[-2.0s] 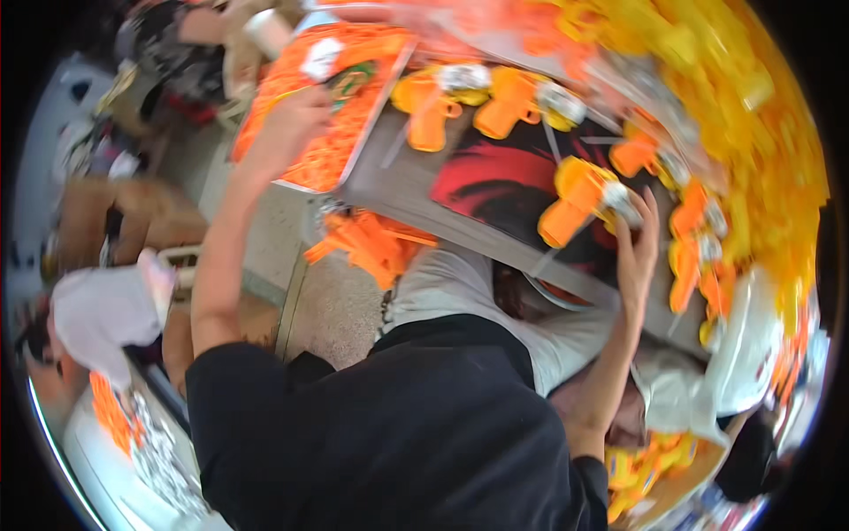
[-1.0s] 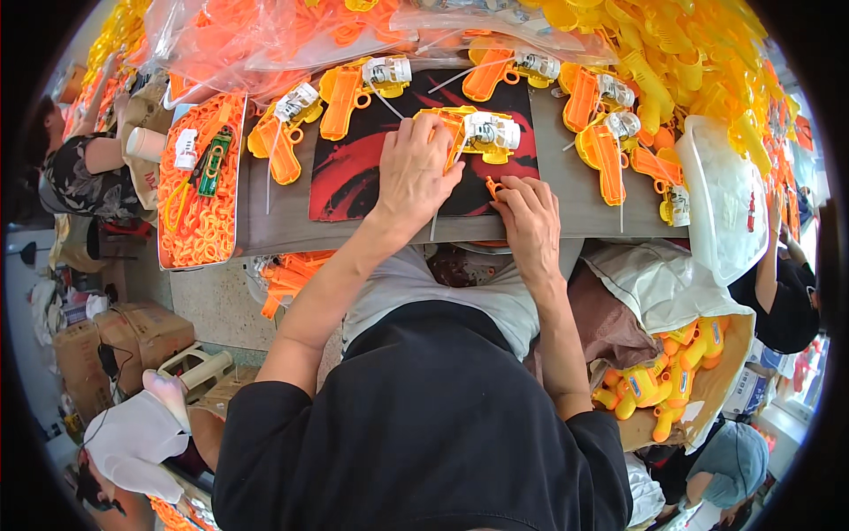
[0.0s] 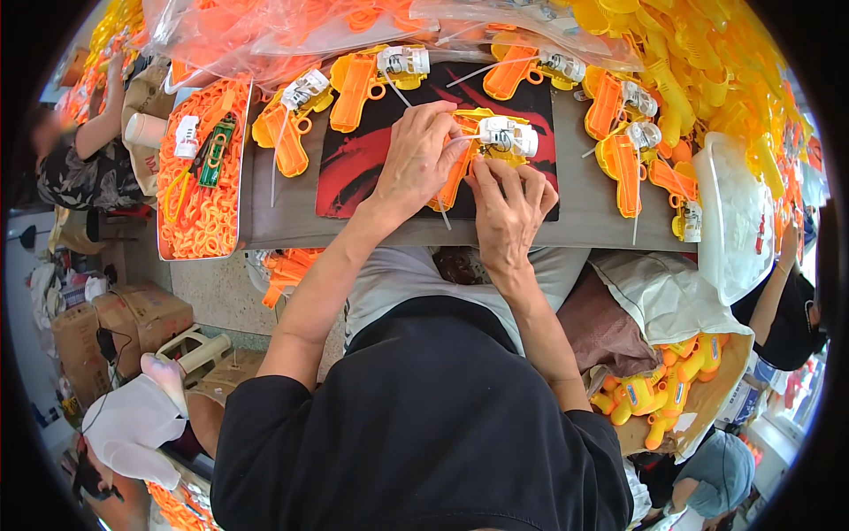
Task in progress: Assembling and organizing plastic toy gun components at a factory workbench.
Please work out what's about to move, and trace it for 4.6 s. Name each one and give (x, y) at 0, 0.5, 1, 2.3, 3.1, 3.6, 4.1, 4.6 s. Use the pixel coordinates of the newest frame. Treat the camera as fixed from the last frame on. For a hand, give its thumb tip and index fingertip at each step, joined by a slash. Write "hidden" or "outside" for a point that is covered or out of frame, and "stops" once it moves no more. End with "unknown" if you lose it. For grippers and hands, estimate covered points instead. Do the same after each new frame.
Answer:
yellow and orange toy gun assembly: (475, 138) (473, 144) (481, 145) (552, 126) stops
small orange ring trigger: (474, 162) (477, 165) (476, 171) (573, 142) stops
yellow toy gun half shell: hidden hidden hidden (668, 93) (477, 104) (380, 155) (343, 214) (446, 106)
left hand: (464, 143)/(453, 133) (475, 149)/(453, 126) (475, 189)/(478, 108) (493, 195)/(492, 135) (432, 124)/(429, 89) (373, 199)/(353, 162) (331, 261)/(331, 241) (445, 169)/(440, 139)
right hand: (470, 182)/(476, 160) (488, 195)/(479, 169) (550, 197)/(557, 177) (660, 123)/(675, 115) (480, 213)/(464, 203) (477, 175)/(467, 156) (400, 134)/(411, 125) (466, 153)/(469, 118)

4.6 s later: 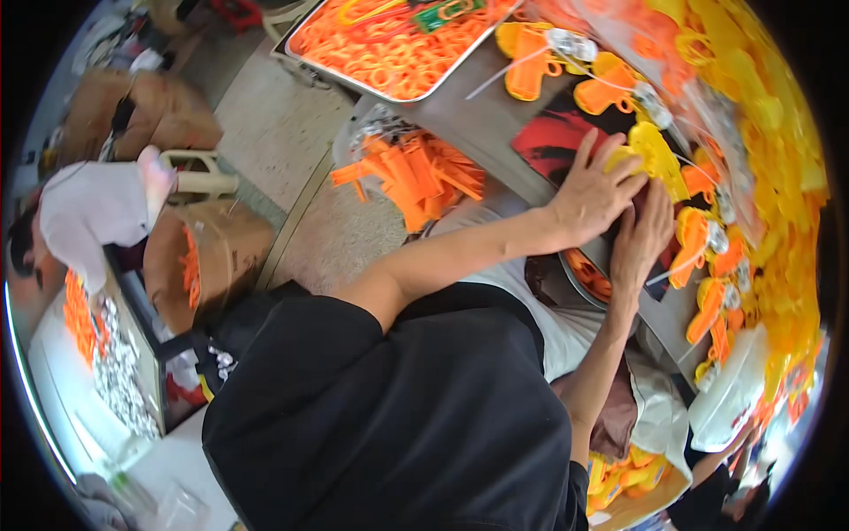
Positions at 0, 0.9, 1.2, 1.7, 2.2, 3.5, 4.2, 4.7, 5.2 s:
yellow toy gun half shell: (653, 159) (643, 156) (643, 156) (643, 156) (651, 165) (627, 144) (656, 152) (680, 176) (681, 174)
orange battery grip piece: hidden hidden hidden (565, 296) (661, 326) (725, 298) stops
white motor unit with tube: hidden hidden (367, 114) (499, 182) (645, 295) hidden hidden hidden hidden
left hand: (618, 199)/(636, 177) (357, 124)/(353, 118) (349, 115)/(348, 106) (524, 242)/(552, 240) (655, 162)/(671, 147) (609, 139)/(618, 118) (618, 143)/(633, 125) (627, 165)/(651, 147) (621, 159)/(641, 144)
right hand: (634, 200)/(656, 180) (627, 195)/(657, 173) (634, 196)/(664, 175) (532, 262)/(519, 240) (694, 287)/(672, 279) (632, 175)/(633, 174) (636, 177)/(641, 177) (636, 188)/(642, 187) (632, 180)/(635, 180)

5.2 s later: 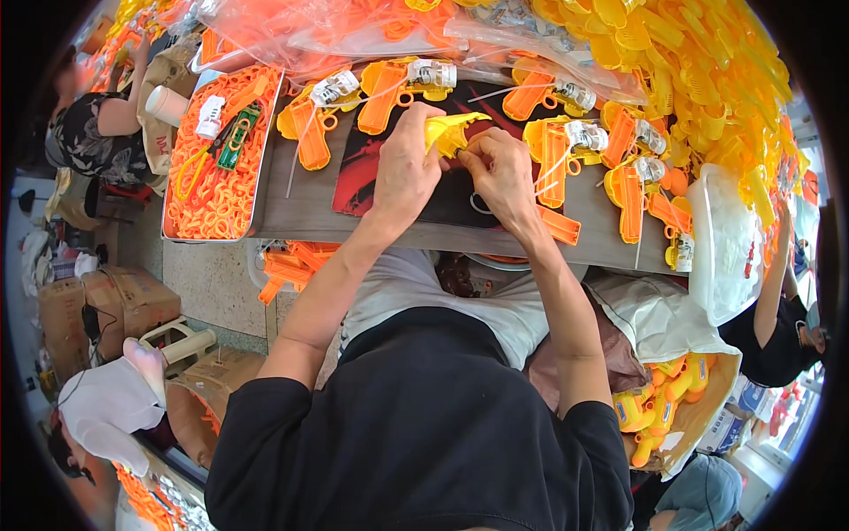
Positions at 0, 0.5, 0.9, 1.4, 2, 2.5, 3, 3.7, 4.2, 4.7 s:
yellow toy gun half shell: (450, 133) (460, 134) (468, 128) (445, 124) stops
orange battery grip piece: (558, 226) (558, 226) (532, 209) (551, 220) (591, 188) (432, 146) (420, 160) (437, 149) (442, 148) (419, 151)
white motor unit with tube: hidden (497, 176) (497, 176) (505, 168) (461, 131) (502, 174) (486, 181) (479, 179) (477, 167) (464, 175)
left hand: (436, 147)/(441, 121) (440, 139)/(437, 113) (466, 142)/(455, 140) (503, 183)/(504, 143) (459, 149)/(463, 111) (454, 159)/(445, 128) (428, 174)/(416, 141) (446, 165)/(431, 131) (442, 170)/(431, 133) (425, 164)/(421, 128)
right hand: (464, 153)/(469, 151) (468, 149)/(482, 152) (523, 220)/(542, 206) (528, 235)/(546, 215) (577, 196)/(593, 155) (480, 223)/(448, 202) (480, 203)/(501, 160) (469, 136)/(480, 134) (453, 170)/(491, 144) (480, 132)/(485, 132)

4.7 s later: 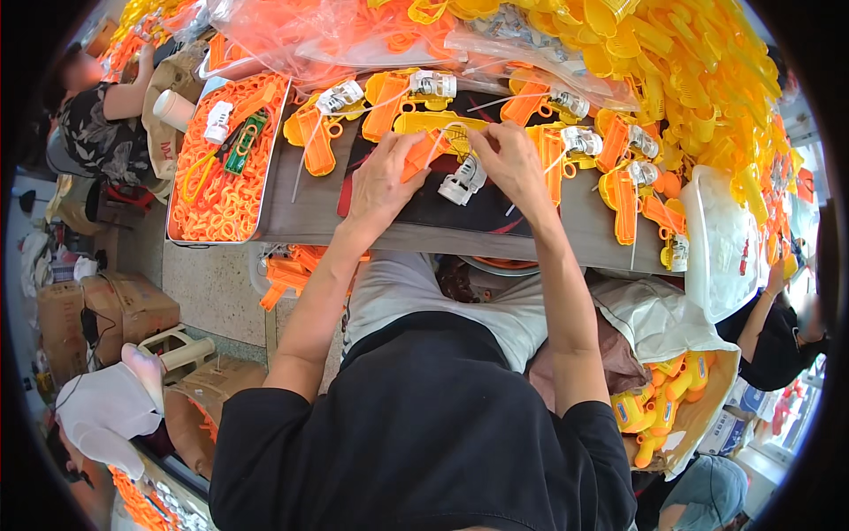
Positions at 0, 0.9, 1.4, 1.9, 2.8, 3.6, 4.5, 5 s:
yellow toy gun half shell: (442, 129) (442, 129) (442, 129) (440, 133) (440, 135) (453, 138) (464, 151) (470, 151)
orange battery grip piece: (422, 154) (423, 151) (429, 145) (428, 151) (429, 153) (431, 143) (439, 137) (442, 135)
white motor unit with tube: (463, 181) (470, 167) (479, 150) (471, 172) (481, 171) (480, 169) (493, 143) (497, 138)
left hand: (425, 170)/(421, 135) (429, 172)/(422, 135) (431, 164)/(421, 135) (431, 169)/(421, 138) (431, 167)/(423, 138) (433, 164)/(431, 154) (459, 159)/(458, 144) (459, 154)/(457, 143)
right hand: (478, 139)/(483, 139) (456, 172)/(488, 144) (465, 154)/(481, 129) (459, 147)/(456, 136) (468, 145)/(462, 130) (477, 150)/(483, 127) (510, 113)/(506, 137) (505, 127)/(499, 162)

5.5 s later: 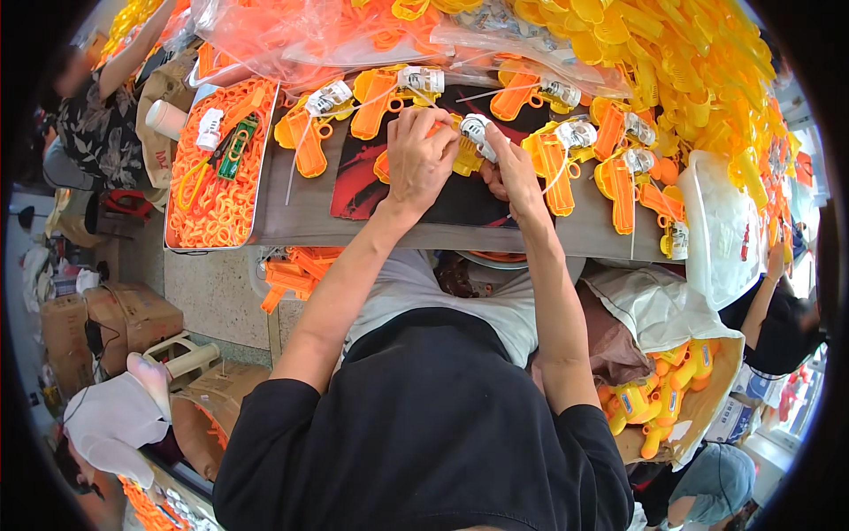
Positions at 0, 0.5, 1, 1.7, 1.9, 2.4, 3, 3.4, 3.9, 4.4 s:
yellow toy gun half shell: (462, 153) (459, 156) (455, 150) (444, 139) (439, 139) (444, 142) (446, 145) (459, 149) (461, 140) (466, 139)
orange battery grip piece: (422, 139) (427, 141) (427, 137) (417, 134) (422, 135) (429, 131) (419, 137) (403, 159) stops
white motor unit with tube: (480, 135) (477, 138) (475, 140) (474, 146) (472, 145) (475, 144) (471, 130) (452, 118) (435, 103) (440, 101)
left hand: (454, 141)/(453, 136) (448, 150)/(441, 146) (449, 138)/(440, 146) (431, 135)/(431, 120) (426, 140)/(433, 121) (423, 143)/(443, 136) (408, 128)/(428, 120) (445, 132)/(455, 99) (444, 124)/(432, 89) (444, 124)/(432, 89)
right hand: (489, 125)/(477, 153) (474, 139)/(483, 156) (471, 143)/(482, 158) (465, 150)/(484, 156) (462, 151)/(491, 150) (467, 163)/(489, 153) (471, 140)/(497, 130) (463, 151)/(481, 133) (442, 149)/(450, 144) (412, 177)/(416, 164)

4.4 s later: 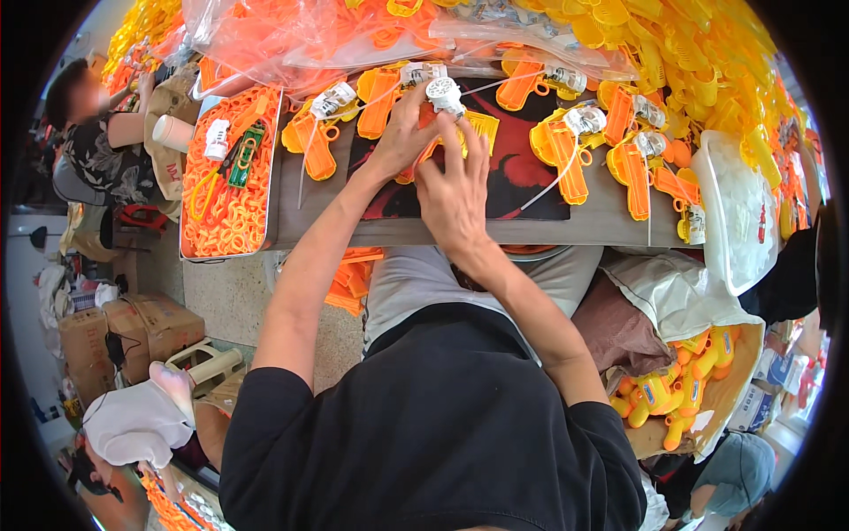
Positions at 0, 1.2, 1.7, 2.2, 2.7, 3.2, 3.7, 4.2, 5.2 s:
yellow toy gun half shell: (475, 133) (477, 131) (475, 137) (479, 127) (480, 130) (478, 130) (463, 138) (440, 139) (465, 156)
orange battery grip piece: (418, 158) hidden hidden (418, 159) (429, 161) (428, 165) (405, 174) (420, 163) (422, 166)
white motor unit with tube: (446, 96) (467, 109) (471, 113) (465, 99) (481, 108) (480, 110) (474, 118) (462, 138) (487, 144)
left hand: (452, 118)/(437, 84) (459, 127)/(465, 91) (459, 129)/(472, 94) (456, 120)/(466, 85) (464, 125)/(488, 94) (466, 126)/(479, 87) (452, 135)/(476, 105) (429, 144)/(430, 136) (452, 159)/(465, 138)
right hand: (423, 173)/(426, 161) (470, 144)/(472, 135) (458, 156)/(465, 138) (466, 149)/(503, 89) (476, 149)/(510, 90) (473, 149)/(505, 90) (460, 156)/(486, 96) (467, 177)/(468, 125) (482, 154)/(485, 129)

